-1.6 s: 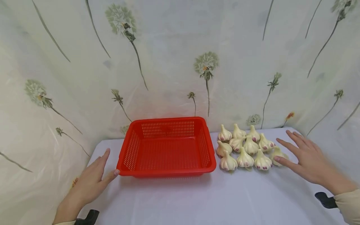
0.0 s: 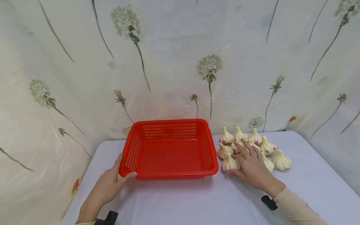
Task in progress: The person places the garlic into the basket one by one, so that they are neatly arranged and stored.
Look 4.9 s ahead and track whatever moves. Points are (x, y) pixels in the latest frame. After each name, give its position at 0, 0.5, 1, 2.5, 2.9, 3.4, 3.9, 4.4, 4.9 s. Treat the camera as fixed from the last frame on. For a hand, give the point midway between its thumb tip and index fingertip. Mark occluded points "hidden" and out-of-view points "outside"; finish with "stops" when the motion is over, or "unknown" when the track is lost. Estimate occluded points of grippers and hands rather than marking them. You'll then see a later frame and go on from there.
white garlic bulb: (231, 164) (232, 149) (210, 131) hidden (149, 138) (147, 140) stops
right hand: (235, 162) (237, 148) (216, 131) unknown

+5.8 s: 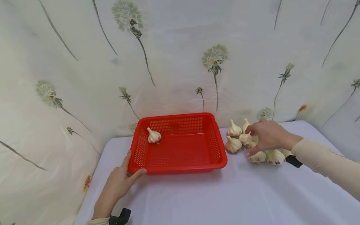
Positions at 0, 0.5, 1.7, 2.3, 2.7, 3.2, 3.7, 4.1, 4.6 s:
white garlic bulb: (257, 156) (256, 154) (254, 160) (238, 136) (219, 128) (192, 122) (176, 124) (170, 127) (165, 135)
right hand: (249, 144) (257, 153) (258, 160) (242, 137) (224, 128) (201, 125) (187, 127) (179, 130) (174, 136)

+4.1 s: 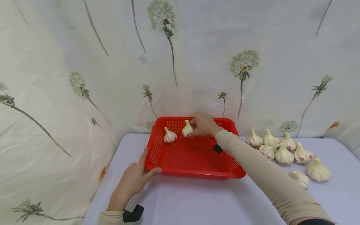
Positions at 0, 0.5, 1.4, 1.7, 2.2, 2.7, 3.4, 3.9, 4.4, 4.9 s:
white garlic bulb: (188, 129) (182, 136) stops
right hand: (196, 133) (191, 139) (191, 140) (192, 139) (192, 139) (193, 138) (210, 125) (255, 130) (287, 154) (300, 171)

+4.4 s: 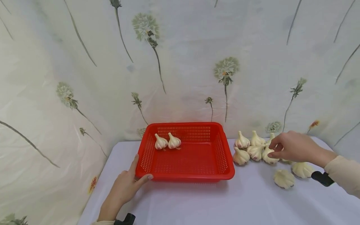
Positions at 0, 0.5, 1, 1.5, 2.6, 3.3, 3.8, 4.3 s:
white garlic bulb: (284, 179) (284, 179) (283, 178) (284, 178) (282, 178) (254, 148) (222, 134) (204, 129)
right hand: (271, 153) (284, 168) (288, 177) (288, 178) (284, 176) (259, 150) (228, 134) (210, 130)

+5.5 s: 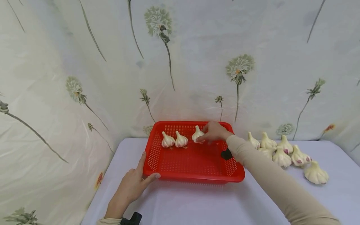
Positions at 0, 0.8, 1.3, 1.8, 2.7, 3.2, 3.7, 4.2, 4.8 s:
white garlic bulb: (199, 135) (195, 142) stops
right hand: (205, 139) (202, 142) (202, 143) (202, 144) (204, 145) (214, 138) (243, 126) (290, 142) (320, 166)

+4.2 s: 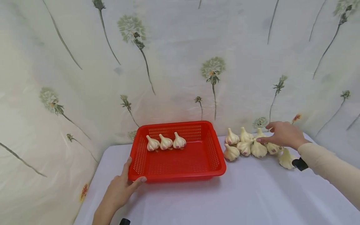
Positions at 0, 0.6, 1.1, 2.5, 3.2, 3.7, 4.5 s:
white garlic bulb: (287, 160) (287, 160) (288, 159) (293, 148) (256, 131) (228, 126) (198, 126)
right hand: (265, 135) (292, 154) (291, 158) (293, 147) (257, 131) (230, 126) (203, 128)

